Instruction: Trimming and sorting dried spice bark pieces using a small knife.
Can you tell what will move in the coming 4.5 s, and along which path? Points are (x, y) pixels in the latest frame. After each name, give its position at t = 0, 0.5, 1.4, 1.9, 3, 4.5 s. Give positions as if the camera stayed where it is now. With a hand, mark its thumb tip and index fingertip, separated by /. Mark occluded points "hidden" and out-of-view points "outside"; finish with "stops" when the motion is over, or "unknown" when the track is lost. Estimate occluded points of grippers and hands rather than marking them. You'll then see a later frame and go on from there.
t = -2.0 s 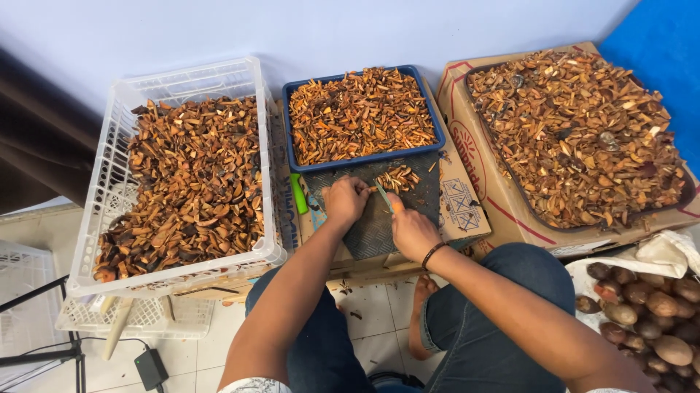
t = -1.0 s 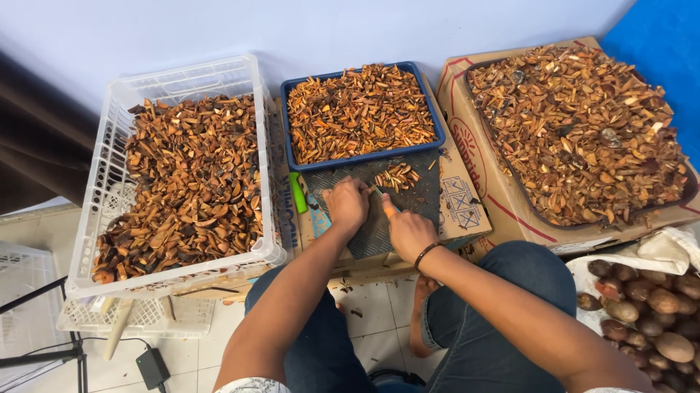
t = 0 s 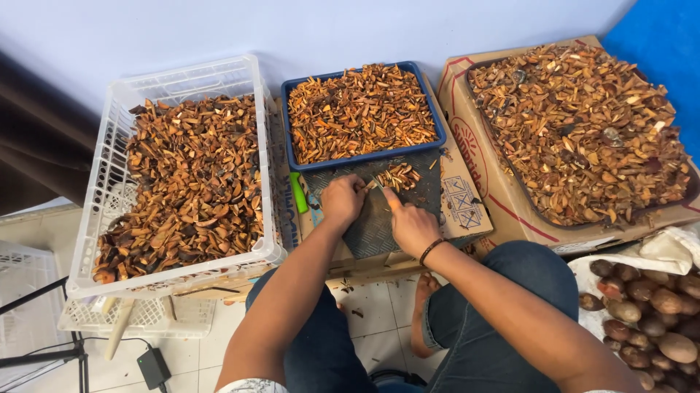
small knife with teal handle: (387, 194) (385, 196) (429, 184) (443, 180) (456, 198) (456, 198)
left hand: (363, 193)/(361, 190) (367, 191)/(366, 191) (369, 186)/(372, 183) (383, 175)/(389, 164) (347, 143)/(327, 129) (341, 141)/(320, 126)
right hand: (397, 214)/(388, 189) (394, 220)/(388, 194) (432, 197)/(436, 178) (437, 201)/(445, 182) (612, 127)/(618, 120) (643, 103)/(639, 88)

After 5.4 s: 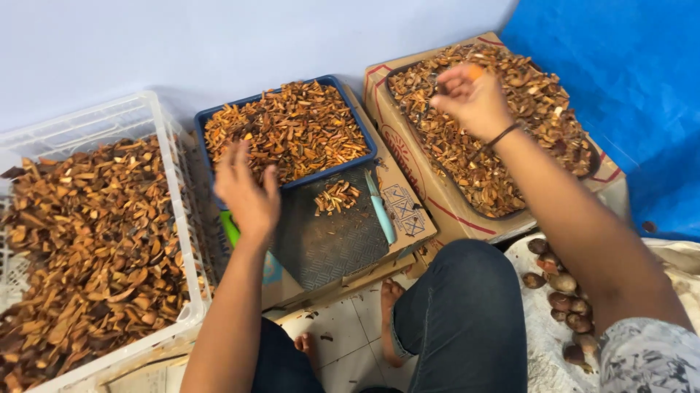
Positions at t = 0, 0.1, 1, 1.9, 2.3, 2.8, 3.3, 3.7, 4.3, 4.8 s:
small knife with teal handle: (380, 207) (380, 207) (369, 206) (350, 207) (322, 229) (317, 232) (313, 231) (312, 231) (306, 225) (305, 221)
brown dried bark piece: (440, 91) (396, 119) (291, 217) (290, 214) (290, 215) (281, 216) (284, 217) (287, 218) stops
left hand: (272, 168)/(245, 141) (295, 175)/(282, 154) (295, 219)/(294, 214) (295, 222)/(292, 211) (292, 222)/(290, 214) (287, 230)/(284, 207) (292, 225)/(287, 214) (293, 222)/(288, 215) (293, 220)/(288, 215) (292, 217)/(286, 208)
right hand: (438, 102)/(441, 81) (387, 136)/(394, 105) (360, 214)/(377, 201) (353, 218)/(353, 200) (329, 238)/(323, 217) (323, 241)/(316, 221) (320, 243)/(314, 223) (321, 242)/(310, 219) (316, 238)/(304, 217) (315, 235)/(304, 216)

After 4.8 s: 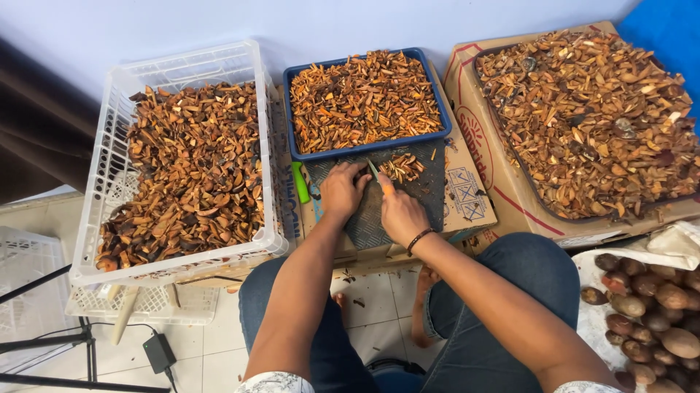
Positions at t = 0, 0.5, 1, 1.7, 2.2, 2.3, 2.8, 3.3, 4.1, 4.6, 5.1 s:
small knife with teal handle: (381, 181) (380, 180) (378, 178) (377, 182) (376, 187) (377, 186) (386, 197) (385, 186) (379, 194) (385, 188) (386, 186)
left hand: (368, 177)/(364, 167) (367, 179)/(365, 169) (367, 178)/(365, 168) (367, 178)/(365, 172) (367, 178)/(365, 174) (366, 178)/(365, 174) (367, 178)/(365, 173) (367, 178)/(365, 173) (361, 182)/(361, 178) (368, 186)/(364, 183) (370, 186)/(365, 163)
right hand: (387, 197)/(381, 177) (386, 198)/(379, 176) (385, 197)/(379, 174) (384, 204)/(379, 176) (376, 200)/(371, 179) (376, 198)/(371, 178) (387, 212)/(381, 188) (389, 207)/(386, 183) (387, 213)/(379, 191) (392, 208)/(386, 184) (390, 203)/(386, 181)

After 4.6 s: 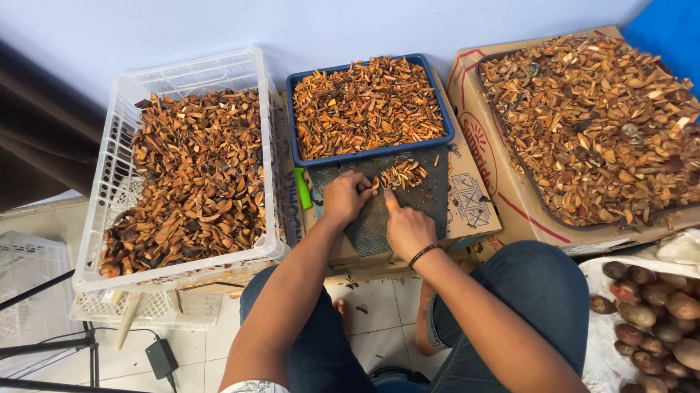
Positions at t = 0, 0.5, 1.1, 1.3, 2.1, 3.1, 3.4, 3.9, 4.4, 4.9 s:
brown dried bark piece: (373, 188) (372, 185) (373, 185) (370, 184) (358, 180) (367, 187) stops
left hand: (371, 194)/(367, 190) (373, 194)/(368, 170) (375, 194)/(375, 176) (365, 178)/(367, 168) (363, 187)/(361, 177) (370, 193)/(369, 187) stops
right hand: (395, 216)/(389, 191) (393, 211)/(389, 189) (393, 211)/(389, 190) (394, 212)/(389, 191) (394, 212)/(389, 191) (391, 215)/(386, 195) (387, 220)/(383, 197) (374, 216)/(370, 196) (399, 219)/(392, 193) (389, 215)/(385, 191)

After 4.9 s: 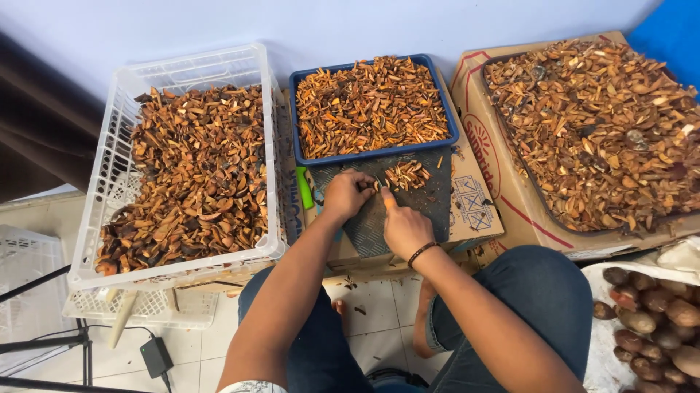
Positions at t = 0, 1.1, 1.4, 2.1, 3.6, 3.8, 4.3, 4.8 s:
small knife with teal handle: (386, 194) (383, 195) (384, 199) (388, 194) (388, 205) (399, 210) (416, 203) (423, 198)
left hand: (369, 194)/(371, 184) (370, 192)/(370, 187) (369, 190)/(370, 186) (370, 191)/(370, 186) (370, 190)/(369, 186) (368, 187)/(369, 186) (369, 176)/(366, 182) (388, 187)/(395, 170)
right hand: (392, 216)/(387, 192) (389, 216)/(385, 192) (385, 213)/(377, 188) (393, 216)/(389, 189) (396, 227)/(389, 203) (406, 216)/(403, 205) (423, 213)/(417, 193) (428, 205)/(434, 198)

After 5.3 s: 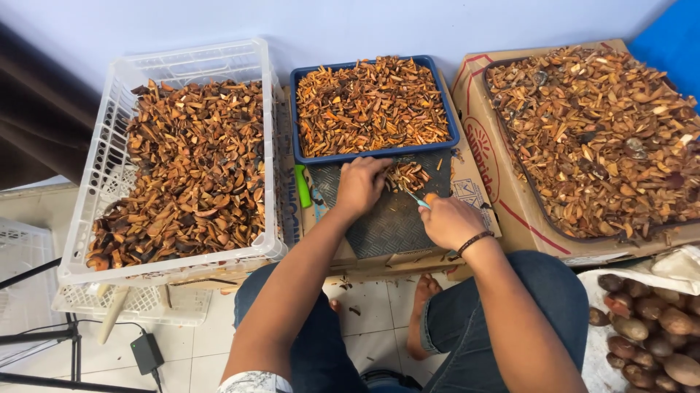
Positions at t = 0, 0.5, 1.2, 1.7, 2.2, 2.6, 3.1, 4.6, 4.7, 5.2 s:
small knife with teal handle: (421, 202) (384, 206) (393, 199) (383, 197) (380, 197) (383, 201) (413, 201) (456, 200) stops
brown dried bark sliver: (386, 171) (362, 177) (370, 184) (371, 184) (371, 188) (370, 185) (378, 185) hidden hidden hidden
left hand: (383, 176)/(390, 165) (359, 177)/(359, 166) (362, 192)/(366, 170) (365, 192)/(368, 170) (365, 191)/(366, 171) (366, 191)/(365, 169) (372, 192)/(372, 172) (363, 134)/(344, 116) (357, 140)/(334, 118) (358, 141)/(335, 119)
right hand: (423, 203)/(435, 211) (389, 211)/(398, 224) (397, 211)/(397, 197) (388, 211)/(387, 196) (385, 218)/(382, 195) (385, 217)/(378, 194) (425, 206)/(415, 195) (571, 137)/(563, 129) (635, 130)/(624, 120) outside

